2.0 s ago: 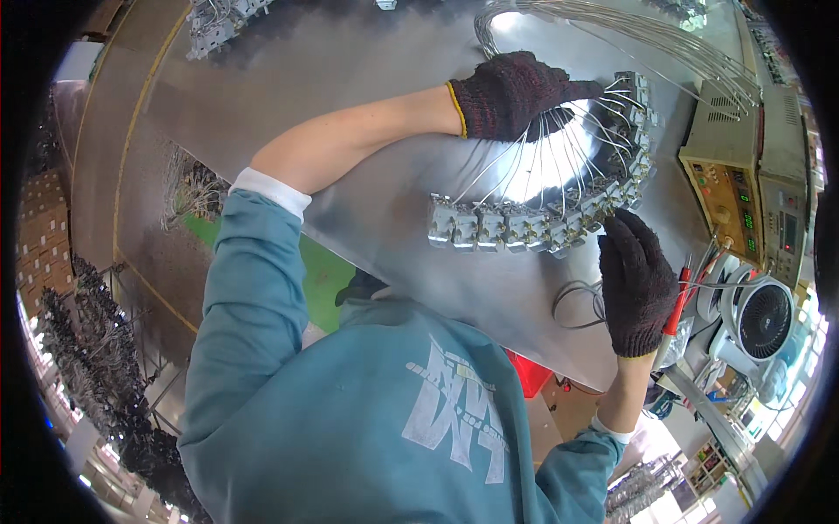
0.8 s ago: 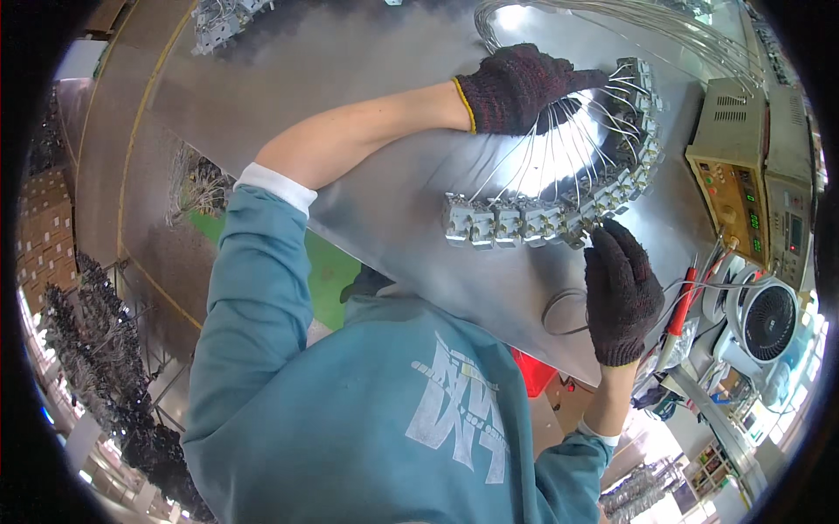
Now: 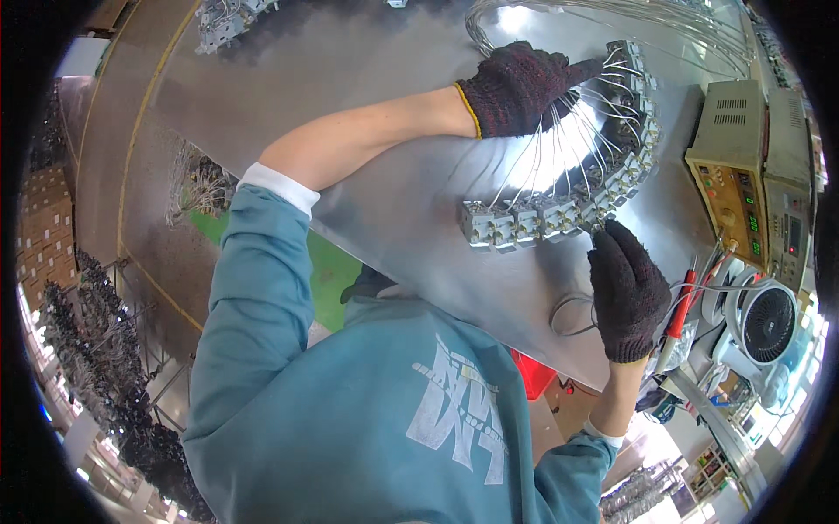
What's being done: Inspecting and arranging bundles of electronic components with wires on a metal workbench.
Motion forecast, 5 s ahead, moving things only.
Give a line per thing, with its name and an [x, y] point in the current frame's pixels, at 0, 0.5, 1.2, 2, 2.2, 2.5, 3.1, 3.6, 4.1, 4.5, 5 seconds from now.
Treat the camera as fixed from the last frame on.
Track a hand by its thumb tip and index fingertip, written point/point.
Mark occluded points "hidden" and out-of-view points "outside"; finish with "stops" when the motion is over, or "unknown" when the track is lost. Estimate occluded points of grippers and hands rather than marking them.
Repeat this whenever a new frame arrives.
bundle of metal thermostats with wires: [600, 178] [597, 170] [617, 130] [630, 119] [631, 121] [629, 119] stops
black test probe with cable: [604, 237] [586, 228] [599, 229] [615, 226] [610, 248] [602, 236] [585, 247] [582, 246] [589, 245] [586, 245] [577, 256]
left hand: [564, 102]/[594, 67] [560, 101]/[585, 64] [505, 241]/[610, 193] [530, 245]/[628, 181] [535, 251]/[627, 181] [534, 247]/[629, 179] [546, 244]/[626, 176] [545, 244]/[625, 177] [547, 245]/[627, 175] [551, 243]/[624, 177] [554, 243]/[623, 177]
right hand: [601, 259]/[603, 235] [586, 253]/[586, 229] [600, 247]/[598, 222] [611, 250]/[612, 225] [609, 260]/[613, 235] [602, 260]/[602, 235] [591, 272]/[591, 249] [591, 275]/[590, 252] [594, 266]/[595, 244] [589, 266]/[589, 244] [580, 275]/[582, 252]

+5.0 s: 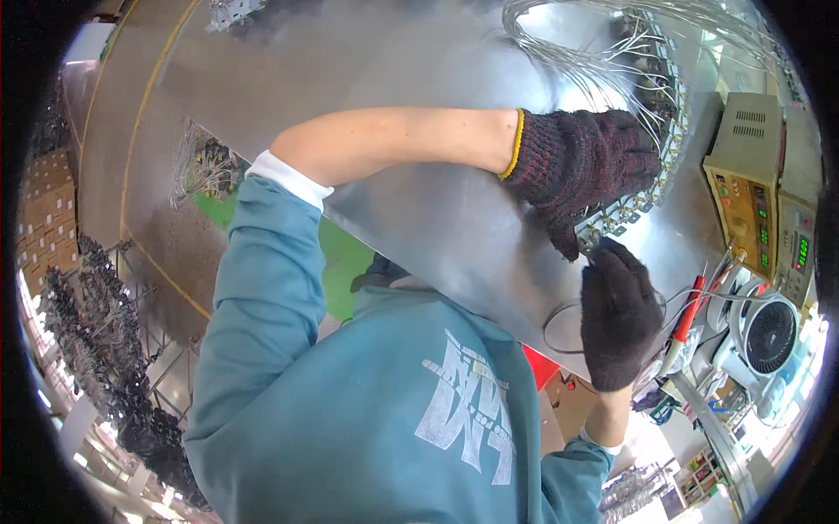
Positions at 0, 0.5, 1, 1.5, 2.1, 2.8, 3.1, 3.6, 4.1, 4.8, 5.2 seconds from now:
bundle of metal thermostats with wires: [655, 121] [642, 117] [630, 154] [558, 209] [638, 63] [692, 0] stops
bundle of metal thermostats with wires: outside outside outside outside outside outside outside [603, 124] [568, 170] [612, 106] [569, 86]
black test probe with cable: [595, 255] [625, 232] [645, 216] [650, 219] [656, 224] stops
left hand: [571, 241]/[643, 179] [551, 237]/[638, 179] [588, 120]/[601, 67] [585, 144]/[595, 146] [621, 114]/[648, 112] [599, 105]/[609, 87] [597, 114]/[623, 95] [595, 55]/[564, 91] [593, 185]/[611, 133] [559, 93]/[577, 65] [506, 117]/[515, 92]
right hand: [596, 275]/[600, 252] [597, 274]/[600, 252] [656, 206]/[661, 186] [566, 151]/[586, 103] [697, 37]/[710, 41] outside outside [532, 177]/[542, 162] [443, 176]/[421, 162] [479, 88]/[468, 76] [464, 115]/[459, 95]

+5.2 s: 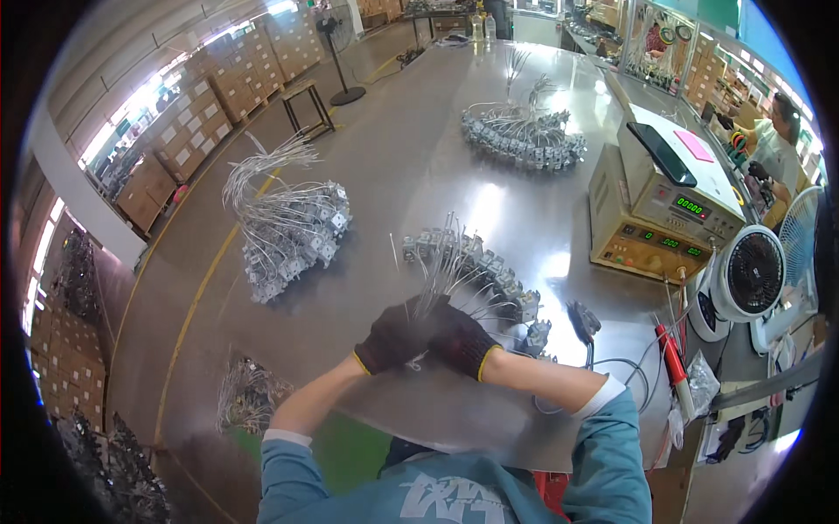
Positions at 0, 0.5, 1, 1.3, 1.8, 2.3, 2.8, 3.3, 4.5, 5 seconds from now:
bundle of metal thermostats with wires: [475, 278] [456, 287] [460, 305] [465, 310] [480, 313] [485, 319] [478, 320] [463, 328] [474, 329] [477, 339]
left hand: [437, 321]/[441, 302] [384, 319]/[390, 305] [389, 324]/[399, 315] [403, 267]/[406, 259] [425, 254]/[429, 248] [429, 257]/[435, 248] [426, 255]/[430, 247] [420, 259]/[424, 251] [471, 309]/[484, 282] [466, 311]/[488, 297]
right hand: [421, 333]/[414, 321] [499, 323]/[494, 292] [473, 289]/[474, 240] [486, 312]/[482, 288] [509, 308]/[514, 278] [508, 318]/[512, 291] [529, 287]/[534, 283] [503, 271]/[502, 262] [526, 270]/[517, 252] [542, 294]/[537, 276]

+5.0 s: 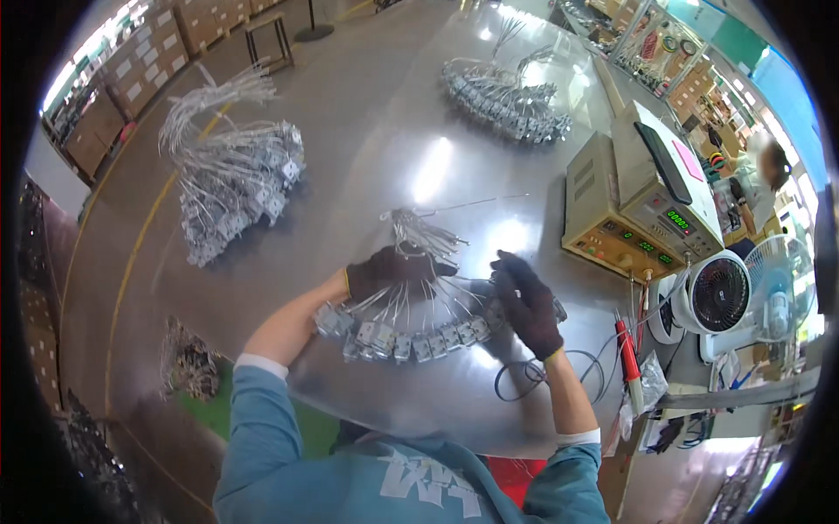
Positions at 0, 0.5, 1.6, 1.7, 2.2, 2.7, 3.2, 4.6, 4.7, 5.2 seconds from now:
bundle of metal thermostats with wires: [430, 312] [443, 318] [455, 323] [454, 323] [451, 325] [454, 322] stops
black test probe with cable: [557, 312] [557, 316] [552, 290] [552, 290] [545, 291] [538, 302] [543, 310] [540, 304] [538, 303] [531, 312]
left hand: [423, 282]/[448, 270] [436, 292]/[463, 271] [440, 279]/[466, 267] [439, 279]/[466, 267] [440, 281]/[465, 267] [438, 271]/[461, 259] [440, 271]/[466, 257] stops
right hand: [509, 277]/[505, 257] [567, 312]/[577, 296] [550, 294]/[551, 276] [550, 295]/[549, 276] [547, 295]/[548, 276] [541, 305]/[544, 287] [544, 311]/[546, 293] [542, 305]/[540, 285] [541, 305]/[538, 285] [535, 319]/[532, 299]

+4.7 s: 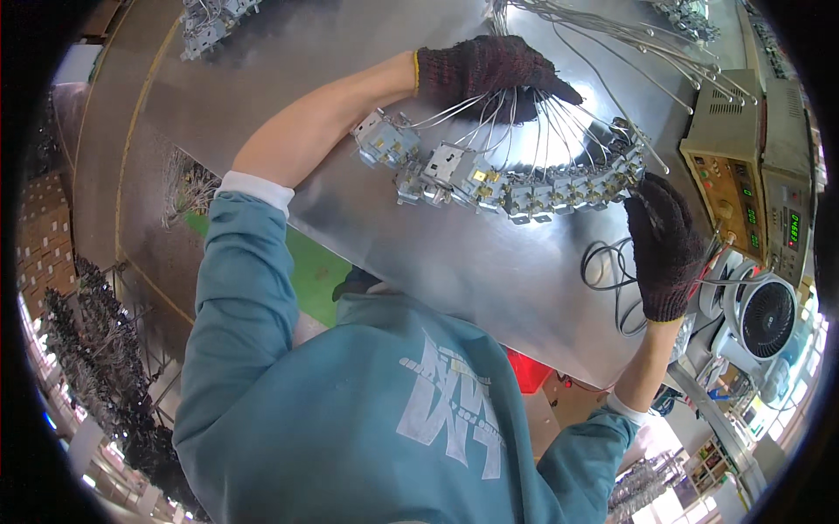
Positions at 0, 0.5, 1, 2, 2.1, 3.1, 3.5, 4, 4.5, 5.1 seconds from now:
bundle of metal thermostats with wires: [531, 170] [531, 172] [539, 172] [547, 167] [549, 166] [554, 162] [556, 162] [559, 155] [568, 152] [560, 146]
black test probe with cable: [645, 207] [635, 214] [628, 230] [631, 226] [628, 227] [606, 225] [598, 233] [604, 220] [603, 215] [584, 198]
left hand: [532, 106]/[576, 102] [532, 106]/[579, 99] [543, 113]/[583, 100] [548, 107]/[588, 86] [549, 107]/[589, 86] [546, 96]/[586, 74] [549, 100]/[585, 73] [543, 87]/[583, 60] [543, 85]/[571, 53] [538, 102]/[563, 55]
right hand: [636, 207]/[644, 181] [625, 219]/[633, 196] [617, 222]/[630, 201] [612, 219]/[619, 196] [610, 220]/[618, 198] [598, 222]/[605, 199] [583, 231]/[597, 207] [591, 220]/[600, 197] [588, 208]/[599, 188] [582, 213]/[587, 189]

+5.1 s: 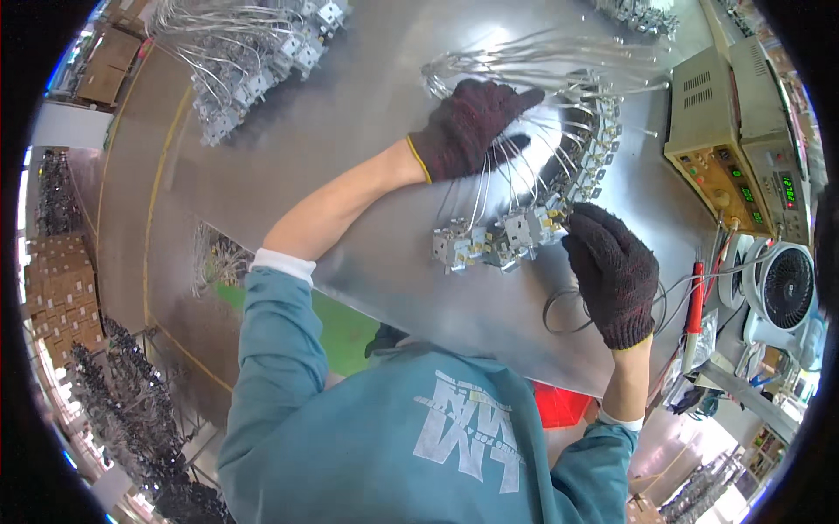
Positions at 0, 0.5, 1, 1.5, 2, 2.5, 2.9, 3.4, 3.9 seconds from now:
bundle of metal thermostats with wires: [551, 183] [570, 162] [573, 188] [555, 183] [560, 184] [570, 179] [576, 177] [577, 176] [583, 172]
black test probe with cable: [577, 229] [576, 226] [581, 231] [574, 224] [595, 243] [600, 239] [594, 234] [579, 253] [580, 267]
left hand: [523, 146]/[536, 95] [504, 236]/[566, 196] [445, 257]/[477, 214] [430, 258]/[502, 206] [457, 263]/[519, 217] [456, 258]/[524, 222] [457, 251]/[528, 217] [463, 254]/[535, 218] [466, 254]/[538, 220]
right hand: [578, 243]/[577, 220] [575, 249]/[578, 226] [577, 249]/[579, 228] [576, 247]/[576, 224] [587, 243]/[592, 226] [590, 239]/[595, 221] [593, 241]/[595, 220] [583, 264]/[583, 244] [578, 281]/[582, 258]

